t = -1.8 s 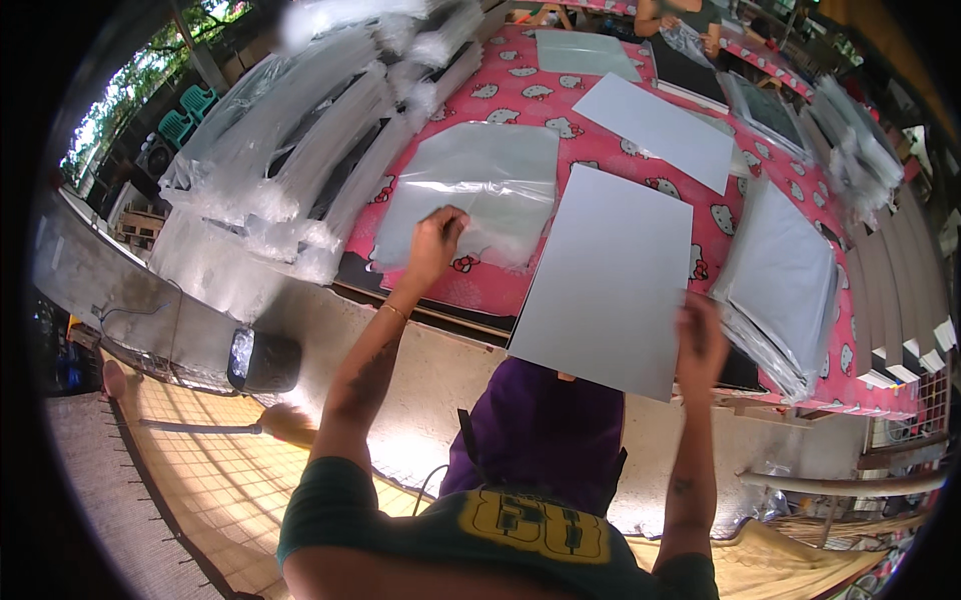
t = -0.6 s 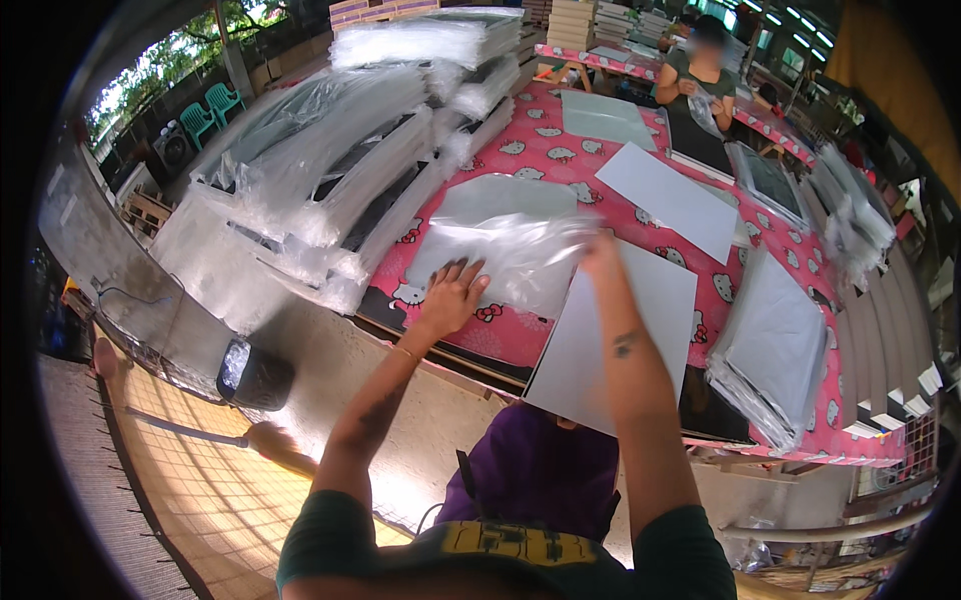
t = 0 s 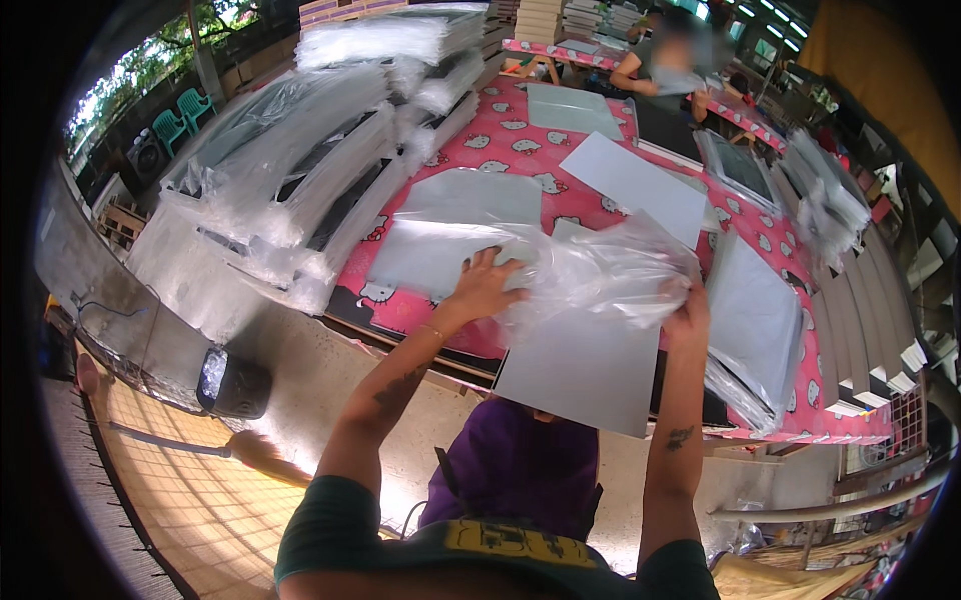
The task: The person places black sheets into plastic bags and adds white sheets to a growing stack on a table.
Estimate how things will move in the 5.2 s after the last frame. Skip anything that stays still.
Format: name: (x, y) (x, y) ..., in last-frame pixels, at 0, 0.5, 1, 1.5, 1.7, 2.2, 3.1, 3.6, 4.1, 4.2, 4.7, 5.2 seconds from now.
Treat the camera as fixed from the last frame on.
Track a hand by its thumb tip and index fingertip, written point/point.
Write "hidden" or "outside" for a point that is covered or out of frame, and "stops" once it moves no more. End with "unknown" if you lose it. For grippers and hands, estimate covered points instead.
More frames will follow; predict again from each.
black-and-white board sheet: (589, 337) (589, 337) (589, 337) (589, 337) (589, 337) (589, 337) (589, 337) (599, 339) (639, 240) (636, 212) (617, 202) (771, 271)
clear plastic bag: (608, 273) (748, 321) (568, 315) (578, 374) (599, 301) (590, 369) (539, 422) (558, 438) (655, 221) (649, 189) (617, 202) (771, 271)
clear plastic bag: (518, 277) (365, 136) (466, 265) stops
left hand: (520, 271)/(514, 252) (419, 237)/(409, 224) (522, 274)/(522, 280) (553, 327)/(555, 318) (544, 300)/(523, 294) (558, 298)/(576, 315) (455, 382)/(479, 375) (478, 407)/(489, 383) (470, 205)/(484, 165) (482, 200)/(492, 170) (524, 262)/(527, 256) (697, 283)/(700, 285)
right hand: (692, 260)/(677, 257) (825, 340)/(820, 321) (634, 358)/(633, 326) (636, 358)/(637, 346) (695, 352)/(703, 343) (692, 398)/(675, 394) (639, 461)/(636, 432) (636, 459)/(646, 433) (777, 295)/(764, 258) (748, 264)/(738, 242) (655, 307)/(657, 308) (796, 347)/(791, 341)

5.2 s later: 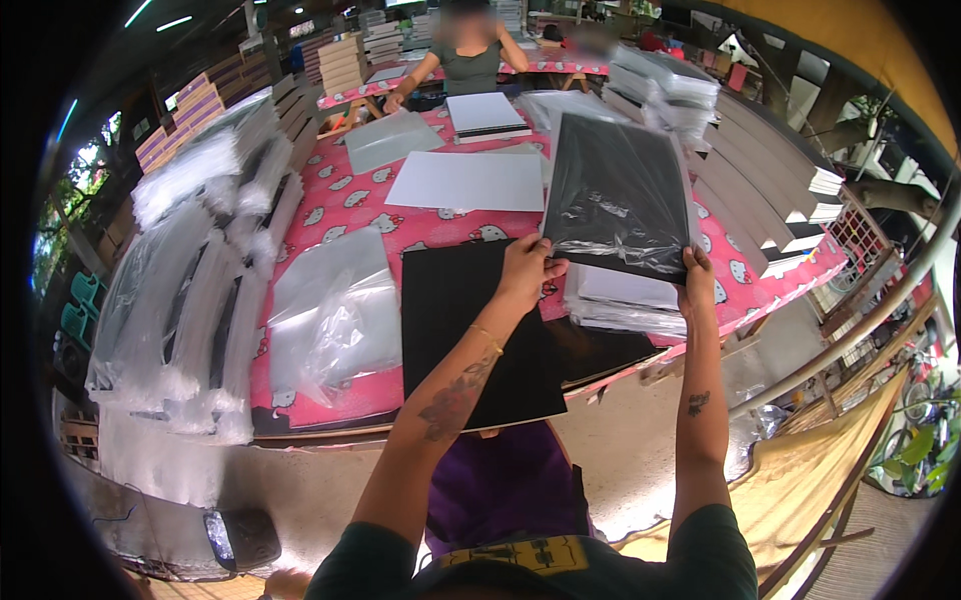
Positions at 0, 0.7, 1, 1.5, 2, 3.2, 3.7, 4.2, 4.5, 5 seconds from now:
black-and-white board sheet: (617, 192) (628, 248) stops
black-and-white board sheet: (473, 330) (473, 330) (473, 330) (473, 330) (473, 330) (473, 330) (473, 330) (473, 330) (473, 330) (463, 361)
clear plastic bag: (617, 192) (628, 248) stops
clear plastic bag: (338, 333) (326, 339) (335, 338) (387, 305) (413, 323) (455, 323) (495, 375) (519, 404) (485, 451) (495, 458)
left hand: (550, 242)/(555, 243) (372, 318)/(359, 300) (309, 344)/(305, 337) (376, 328)/(379, 331) (369, 331)/(368, 329) (391, 350)/(382, 352) (384, 374)/(399, 364) (402, 410)/(412, 401) (403, 456)/(399, 443) (398, 459)/(390, 431)
right hand: (690, 246)/(683, 243) (685, 316)/(688, 308) (385, 413)/(385, 368) (410, 327)/(415, 333) (482, 321)/(453, 329) (504, 314)/(521, 306) (589, 337)/(566, 340) (622, 372)/(599, 385) (583, 437)/(566, 417) (592, 421)/(592, 417)

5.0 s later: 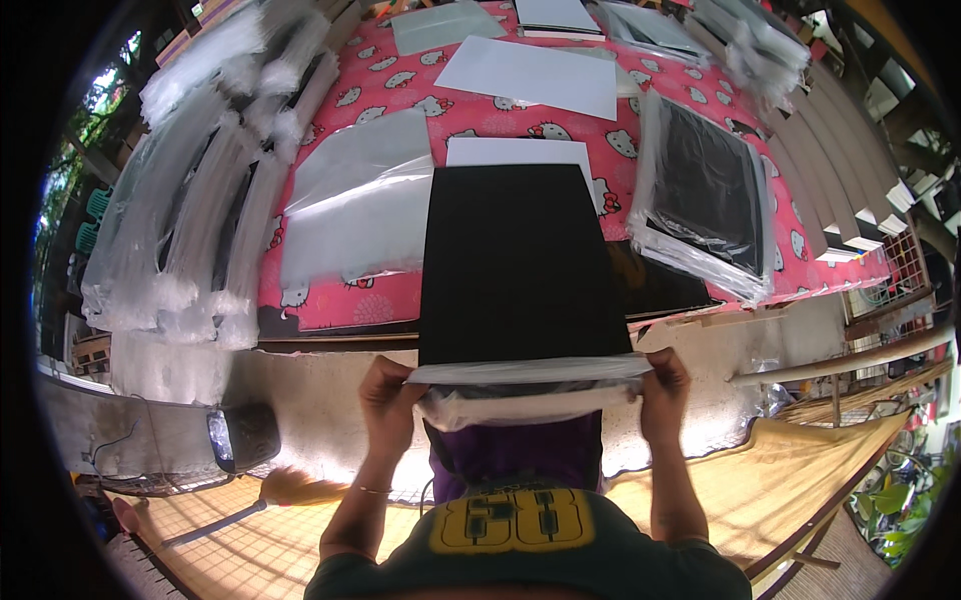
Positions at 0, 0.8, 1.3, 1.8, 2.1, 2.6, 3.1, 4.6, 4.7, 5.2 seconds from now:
black-and-white board sheet: (521, 277) (506, 110) (475, 37) (716, 74) (733, 159) (703, 186) stops
clear plastic bag: (529, 390) (506, 110) (477, 34) (721, 75) (735, 159) (703, 186) stops
clear plastic bag: (360, 198) (360, 198) (360, 198) (360, 198) (360, 198) (360, 198) (365, 224) (572, 242) (596, 253) (487, 288)
left hand: (419, 380)/(414, 346) (412, 204)/(407, 181) (372, 87)/(366, 65) (618, 162)/(624, 163) (654, 180)/(651, 169) (476, 225)/(479, 208) (373, 215)/(382, 221) (429, 222)/(407, 207) (391, 255)/(381, 228) (454, 251)/(457, 252)
right hand: (639, 367)/(640, 364) (595, 187)/(593, 179) (709, 180)/(692, 155) (780, 209)/(785, 195) (777, 239)/(774, 238) (778, 295)/(786, 291) (414, 272)/(402, 275) (659, 234)/(645, 224) (669, 250)/(656, 239) (537, 283)/(532, 271)

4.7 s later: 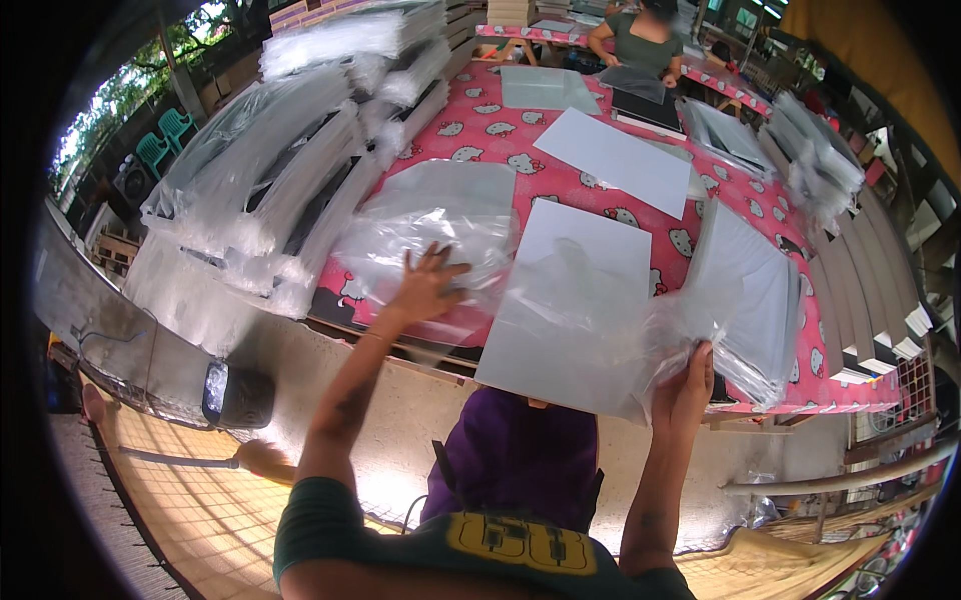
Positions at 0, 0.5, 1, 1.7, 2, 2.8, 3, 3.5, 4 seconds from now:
black-and-white board sheet: (575, 301) (575, 301) (575, 301) (575, 301) (575, 301) (574, 315) (579, 328) (602, 201) (584, 174)
clear plastic bag: (646, 330) (554, 335) (556, 351) (603, 376) (615, 388) (555, 417) (561, 424) (616, 187) (589, 173)
left hand: (458, 285)/(455, 259) (529, 297)/(530, 299) (514, 335)/(516, 322) (524, 340)/(525, 337) (523, 402)/(531, 384) (464, 395)/(476, 365) (463, 406)/(478, 377) (433, 176)/(453, 149) (483, 258)/(489, 253)
right hand: (704, 340)/(695, 329) (593, 342)/(591, 332) (608, 363)/(599, 345) (659, 410)/(654, 414) (704, 362)/(682, 366) (626, 434)/(638, 405) (646, 437)/(655, 413) (764, 237)/(742, 208) (653, 280)/(642, 280)

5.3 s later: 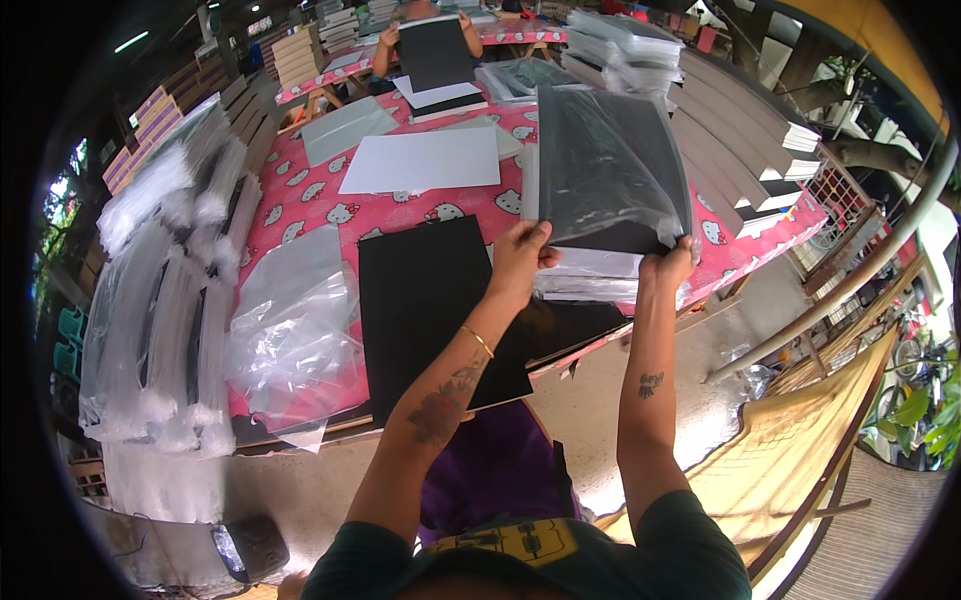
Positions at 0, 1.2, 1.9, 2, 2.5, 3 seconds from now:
black-and-white board sheet: (608, 169) (516, 254) stops
clear plastic bag: (608, 169) (516, 254) stops
clear plastic bag: (296, 352) (270, 362) (314, 415) (336, 410) (354, 434) (371, 329)
left hand: (547, 230)/(549, 230) (317, 382)/(311, 372) (344, 379)/(340, 378) (338, 379)/(334, 376) (351, 362)/(353, 310) (308, 354)/(294, 331)
right hand: (688, 234)/(686, 226) (503, 345)/(493, 343) (427, 387)/(420, 370) (442, 361)/(430, 353) (433, 360)/(419, 354) (522, 347)/(518, 326)

